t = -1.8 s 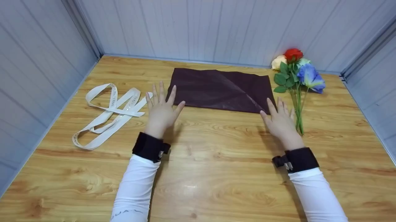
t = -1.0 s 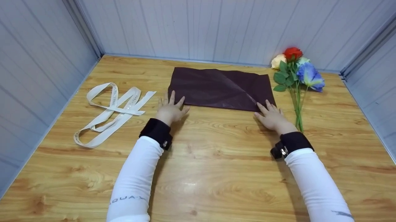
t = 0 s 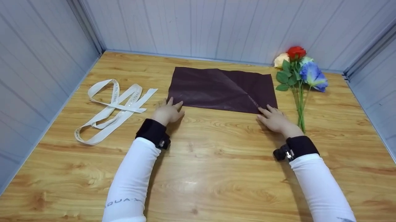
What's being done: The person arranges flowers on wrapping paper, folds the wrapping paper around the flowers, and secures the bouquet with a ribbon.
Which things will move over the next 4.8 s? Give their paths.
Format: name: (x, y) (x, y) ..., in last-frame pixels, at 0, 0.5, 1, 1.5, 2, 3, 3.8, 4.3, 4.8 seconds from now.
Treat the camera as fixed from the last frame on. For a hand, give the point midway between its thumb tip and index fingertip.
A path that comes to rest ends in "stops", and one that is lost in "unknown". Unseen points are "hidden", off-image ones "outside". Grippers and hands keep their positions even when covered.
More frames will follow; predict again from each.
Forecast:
burgundy wrapping paper: (223, 90) (222, 94) (223, 98) (223, 98) (222, 100) (222, 102) (222, 102) (221, 102) (223, 97)
left hand: (182, 105) (181, 109) (181, 111) (178, 107) (178, 112) (163, 98) (165, 96) stops
right hand: (256, 110) (257, 113) (260, 114) (261, 115) (262, 118) (274, 108) (274, 109) (273, 112) (276, 109)

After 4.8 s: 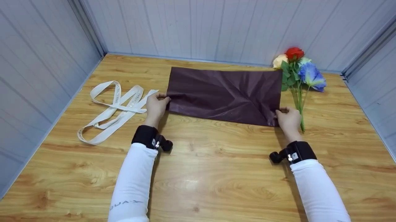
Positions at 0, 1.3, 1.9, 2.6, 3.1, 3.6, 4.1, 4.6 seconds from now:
burgundy wrapping paper: (223, 97) (223, 106) (222, 114) (225, 114) (225, 114) (225, 113) (225, 112) (225, 109)
left hand: (167, 96) (161, 101) (158, 106) (170, 111) (198, 149) (199, 148) (196, 143) (190, 132)
right hand: (275, 109) (281, 112) (273, 124) (270, 129) (265, 125) (264, 128) (262, 128) (260, 128)

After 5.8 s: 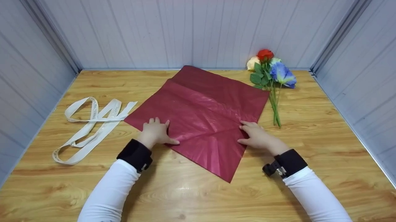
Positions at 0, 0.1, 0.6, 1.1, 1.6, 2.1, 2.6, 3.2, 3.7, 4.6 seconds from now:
left hand: (172, 130) (172, 130) (170, 127) (168, 127) (181, 136) (180, 138) (179, 139) (180, 142) stops
right hand: (237, 132) (237, 132) (234, 133) (231, 134) (229, 134) (225, 136) (225, 138) (224, 141) (238, 124) (275, 108)

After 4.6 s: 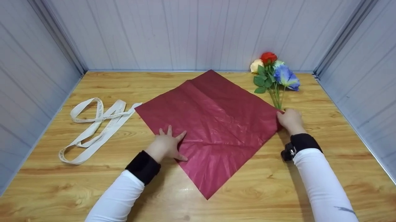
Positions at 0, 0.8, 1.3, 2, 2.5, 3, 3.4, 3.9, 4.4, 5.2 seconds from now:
blue flower: (285, 84) (285, 84) (285, 84) (288, 65) (281, 55) (289, 51) (247, 56) (237, 42) (225, 62) (217, 76)
right hand: (279, 111) (278, 112) (278, 111) (282, 99) (284, 100) (284, 93) (261, 91) (237, 90) (223, 96) (218, 103)

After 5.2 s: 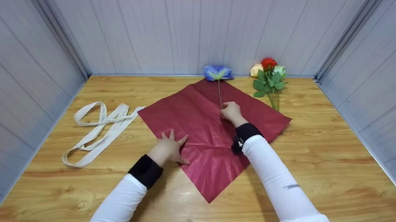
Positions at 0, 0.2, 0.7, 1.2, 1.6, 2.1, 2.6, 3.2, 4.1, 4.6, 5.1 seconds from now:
red rose: (271, 78) (271, 78) (271, 78) (271, 78) (271, 78) (271, 78) (269, 78) (270, 79) (282, 59) (274, 45) (225, 55)
right hand: (220, 107) (219, 110) (222, 111) (256, 107) (275, 112) (275, 111) (274, 113) (277, 108) (284, 93) (272, 91) (234, 99)

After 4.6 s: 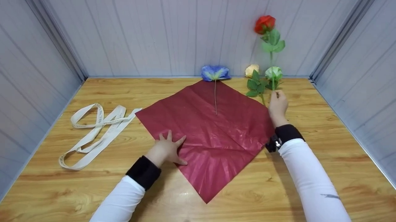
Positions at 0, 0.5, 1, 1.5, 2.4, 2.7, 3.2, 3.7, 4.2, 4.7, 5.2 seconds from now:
red rose: (270, 46) (222, 56) (211, 73) (213, 81) (203, 89) stops
right hand: (270, 91) (232, 100) (220, 109) (219, 116) (221, 121) (222, 121) (248, 111) (273, 111) (268, 110) (274, 112) (279, 115)

